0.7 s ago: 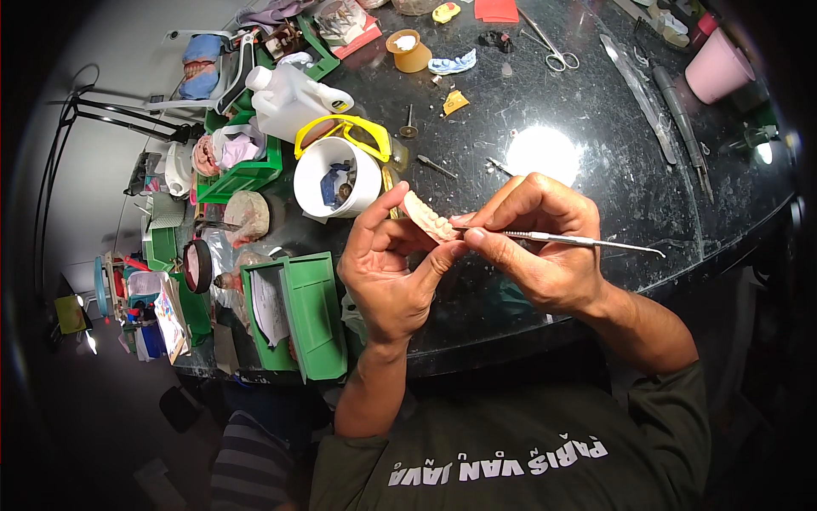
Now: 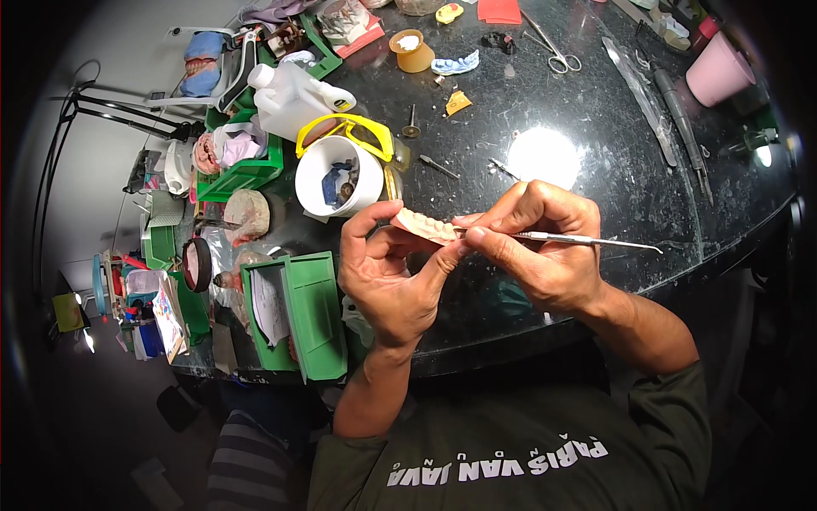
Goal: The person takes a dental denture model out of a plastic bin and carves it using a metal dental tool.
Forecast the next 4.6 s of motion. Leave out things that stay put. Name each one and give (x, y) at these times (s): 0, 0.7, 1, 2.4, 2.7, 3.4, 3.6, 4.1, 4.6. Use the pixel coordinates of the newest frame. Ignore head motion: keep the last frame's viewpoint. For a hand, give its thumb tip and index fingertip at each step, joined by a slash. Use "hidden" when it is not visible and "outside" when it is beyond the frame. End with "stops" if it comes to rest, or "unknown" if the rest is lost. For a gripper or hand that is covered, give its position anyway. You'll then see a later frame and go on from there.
left hand: (458, 237)/(393, 194) (455, 240)/(391, 189) (454, 242)/(394, 186) (453, 241)/(390, 190) (460, 238)/(382, 203) (447, 236)/(393, 182) (438, 234)/(393, 178) (460, 233)/(390, 193) (457, 234)/(384, 198)

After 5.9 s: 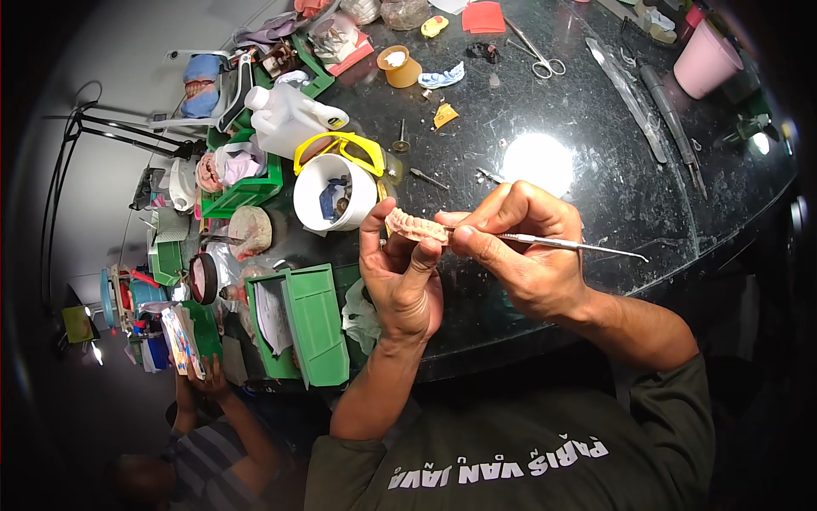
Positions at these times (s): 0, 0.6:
left hand: (429, 243)/(388, 195) (451, 242)/(383, 202)

